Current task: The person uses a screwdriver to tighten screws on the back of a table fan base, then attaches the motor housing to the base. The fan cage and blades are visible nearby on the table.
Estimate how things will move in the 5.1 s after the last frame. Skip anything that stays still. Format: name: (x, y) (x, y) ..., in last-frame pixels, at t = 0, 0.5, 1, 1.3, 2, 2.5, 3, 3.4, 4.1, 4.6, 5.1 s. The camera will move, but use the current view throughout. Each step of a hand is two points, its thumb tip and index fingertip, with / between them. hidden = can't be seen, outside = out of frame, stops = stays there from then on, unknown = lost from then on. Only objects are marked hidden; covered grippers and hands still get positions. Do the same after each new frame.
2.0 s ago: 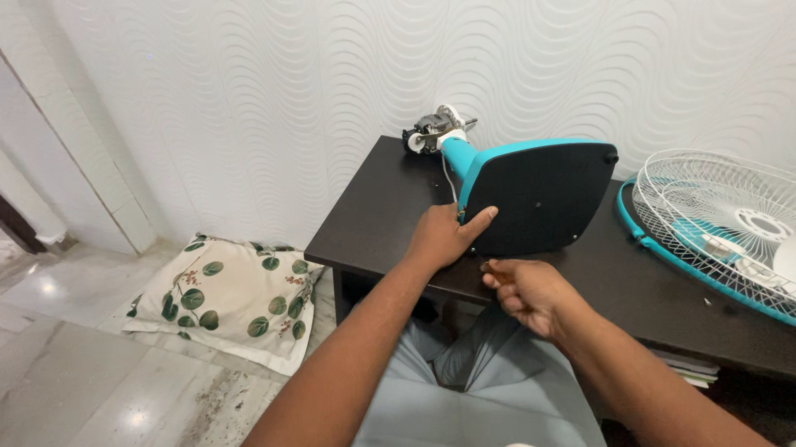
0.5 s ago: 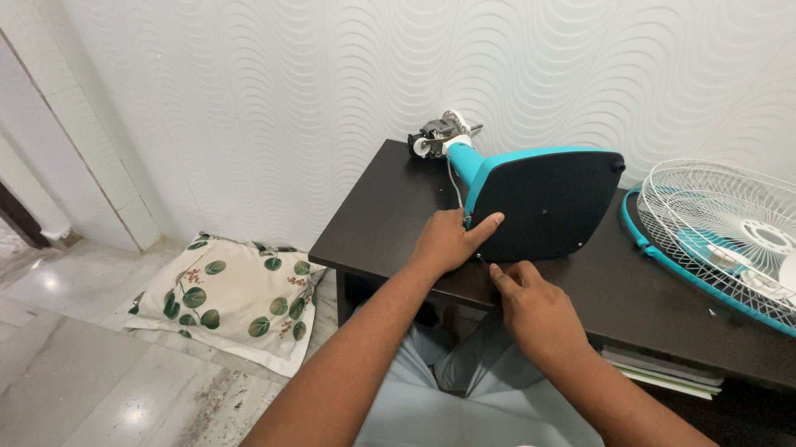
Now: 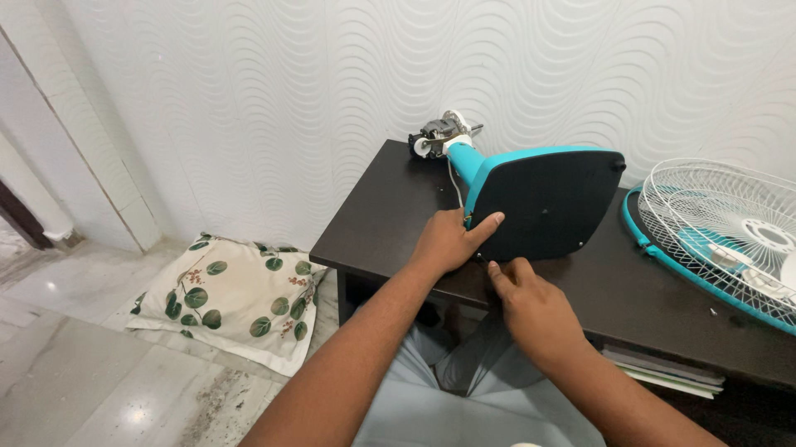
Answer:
teal fan stand with black base plate: (535, 205) (536, 205) (533, 207) (532, 208) (532, 207) (533, 207) (532, 210) (531, 211) (527, 209) (519, 209) (518, 210)
yellow screwdriver: hidden (501, 279) (510, 273) (532, 292) (554, 305) (559, 306) (564, 296) (625, 265) (627, 296) stops
left hand: (500, 218)/(476, 238) (500, 218)/(474, 234) (498, 220)/(477, 232) (498, 220)/(477, 235) (498, 220)/(477, 231) (499, 219)/(479, 230) (499, 223)/(476, 237) (499, 222)/(471, 232) (491, 218)/(444, 195) (483, 217)/(437, 190) (481, 216)/(438, 189)
right hand: (507, 292)/(492, 263) (491, 280)/(491, 268) (509, 274)/(497, 260) (528, 276)/(510, 253) (553, 278)/(529, 250) (554, 280)/(532, 254) (565, 274)/(546, 250) (618, 281)/(626, 264) (713, 307)/(731, 303) (713, 324)/(718, 332) (741, 322)/(749, 325)

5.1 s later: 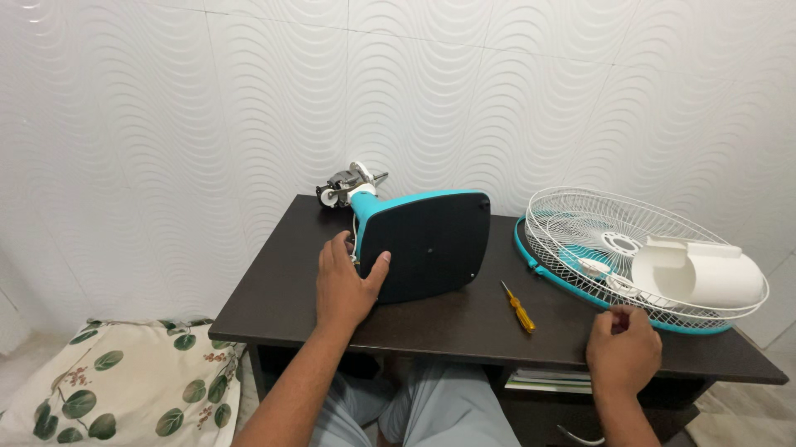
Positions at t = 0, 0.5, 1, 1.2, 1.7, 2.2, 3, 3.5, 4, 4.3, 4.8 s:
small silver screw: (584, 319) (584, 319) (584, 319) (584, 319) (584, 319) (584, 319) (499, 304) (452, 296) stops
left hand: (387, 255)/(345, 234) (388, 259)/(340, 233) (386, 258)/(335, 231) (387, 258)/(336, 231) (388, 258)/(338, 231) (386, 259)/(337, 231) (373, 253)/(338, 229) (428, 311)/(425, 301) (444, 305)/(442, 295) (436, 304)/(440, 294) (434, 302)/(441, 292)
right hand: (608, 315)/(614, 315) (621, 326)/(632, 327) (605, 322)/(618, 317) (604, 321)/(612, 316) (605, 322)/(617, 323) (631, 323)/(639, 325) (578, 312)/(581, 315) (460, 291)/(451, 298) (456, 291)/(446, 298) (460, 290)/(448, 297) (457, 292)/(452, 293)

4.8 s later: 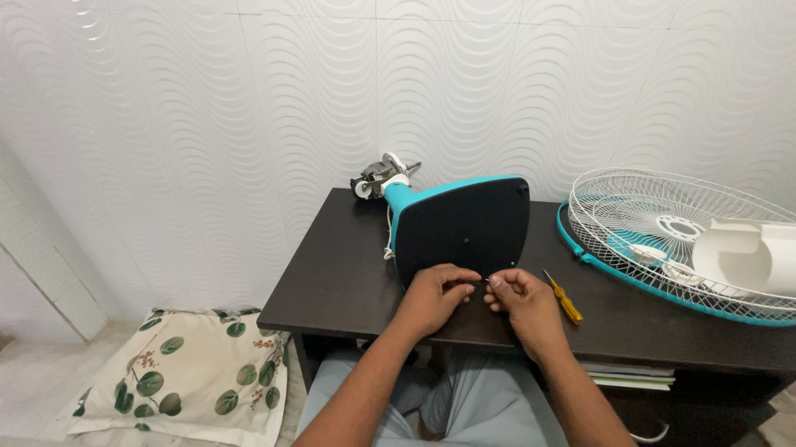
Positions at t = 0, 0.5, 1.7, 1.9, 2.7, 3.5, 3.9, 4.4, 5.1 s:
teal fan stand with black base plate: (456, 235) (456, 235) (456, 235) (456, 235) (456, 235) (456, 235) (455, 232) (459, 240) (471, 244)
small black rubber foot: (484, 282) (473, 288) (471, 290) (472, 290) (471, 287) (478, 302) (473, 299) (464, 295) (427, 240)
left hand: (470, 289)/(477, 279) (463, 285)/(469, 279) (464, 289)/(471, 283) (465, 290)/(471, 285) (462, 286)/(470, 282) (441, 270)/(438, 262) (424, 228)/(404, 185) (423, 246)/(399, 214) (428, 254)/(409, 217)
right hand: (494, 279)/(489, 280) (479, 294)/(477, 291) (474, 297)/(480, 285) (477, 296)/(484, 284) (475, 294)/(474, 287) (481, 299)/(479, 294) (481, 297)/(476, 294) (468, 294)/(464, 292) (432, 247)/(428, 239)

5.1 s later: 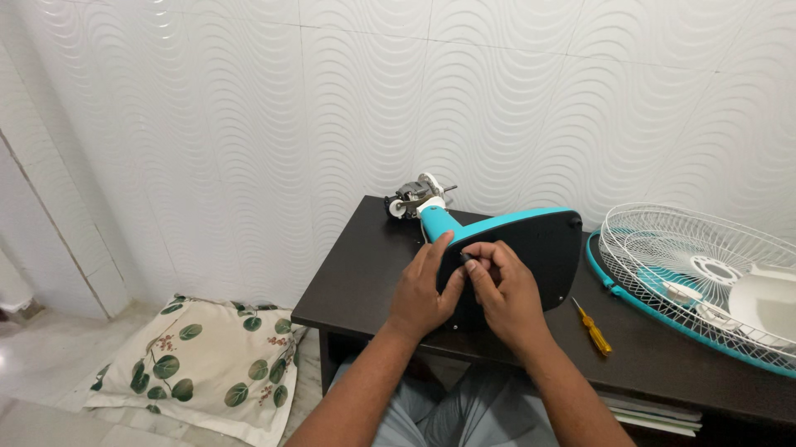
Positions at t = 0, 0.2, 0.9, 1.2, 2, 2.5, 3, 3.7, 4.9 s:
teal fan stand with black base plate: (507, 266) (508, 266) (507, 263) (507, 262) (510, 257) (489, 259) (484, 259) (489, 259) (493, 256)
small black rubber foot: (465, 257) (465, 260) (486, 285) (485, 294) (485, 295) (485, 300) (449, 330) (450, 304) (446, 245)
left hand: (464, 271)/(450, 232) (464, 275)/(453, 231) (471, 275)/(459, 232) (472, 274)/(463, 232) (467, 271)/(460, 232) (439, 249)/(434, 226) (451, 257)/(426, 224) (462, 258)/(442, 223) (458, 255)/(447, 222)
right hand: (470, 265)/(465, 257) (470, 265)/(465, 259) (492, 289)/(484, 285) (491, 300)/(483, 296) (491, 300)/(482, 296) (490, 303)/(481, 300) (454, 333)/(452, 328) (454, 308)/(449, 303) (450, 251)/(451, 242)

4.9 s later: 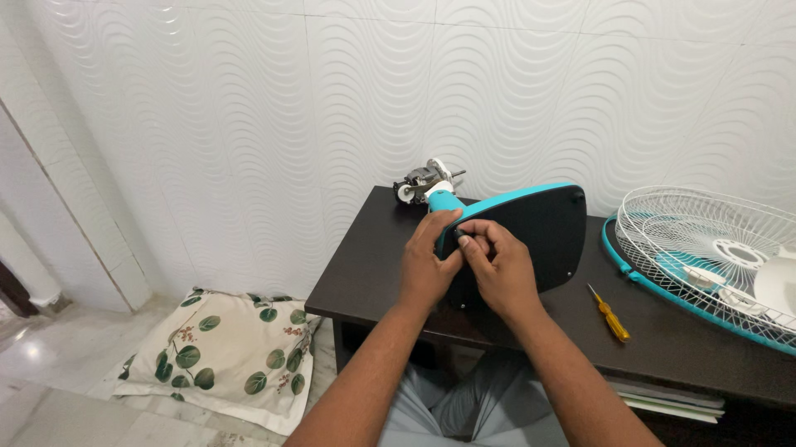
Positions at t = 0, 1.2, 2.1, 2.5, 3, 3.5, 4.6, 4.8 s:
yellow screwdriver: (608, 314) hidden (611, 304) (611, 305) (607, 310) (633, 325) (624, 311) (622, 305)
right hand: (463, 239)/(463, 231) (600, 282)/(598, 272) (612, 312)/(625, 314) (611, 315)/(630, 312) (601, 314)/(614, 306) (636, 307)/(624, 323) (618, 303)/(611, 311) (622, 300)/(613, 290)

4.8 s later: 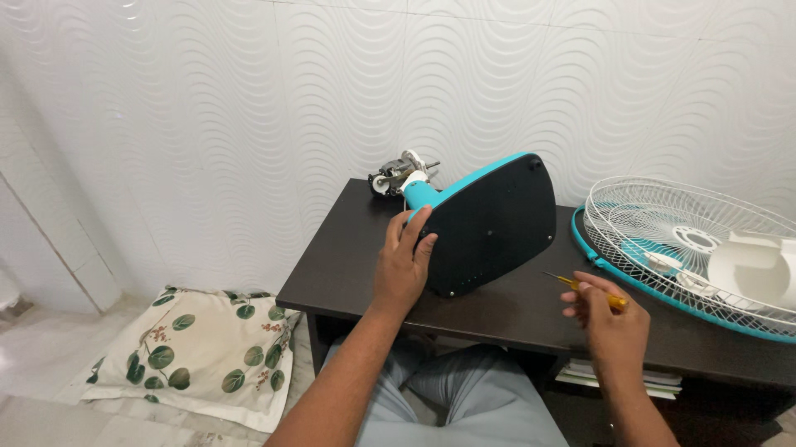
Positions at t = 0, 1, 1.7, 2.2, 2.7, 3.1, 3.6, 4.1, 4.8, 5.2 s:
yellow screwdriver: (587, 289) (459, 253) (464, 251) (458, 257) (460, 256) (463, 253) stops
right hand: (586, 285)/(579, 276) (452, 260)/(462, 246) (456, 254)/(464, 246) (451, 257)/(460, 249) (457, 254)/(470, 243) (456, 252)/(466, 251) (457, 248)/(469, 254) (458, 246)/(469, 252) (458, 262)/(469, 244) (448, 252)/(464, 239)

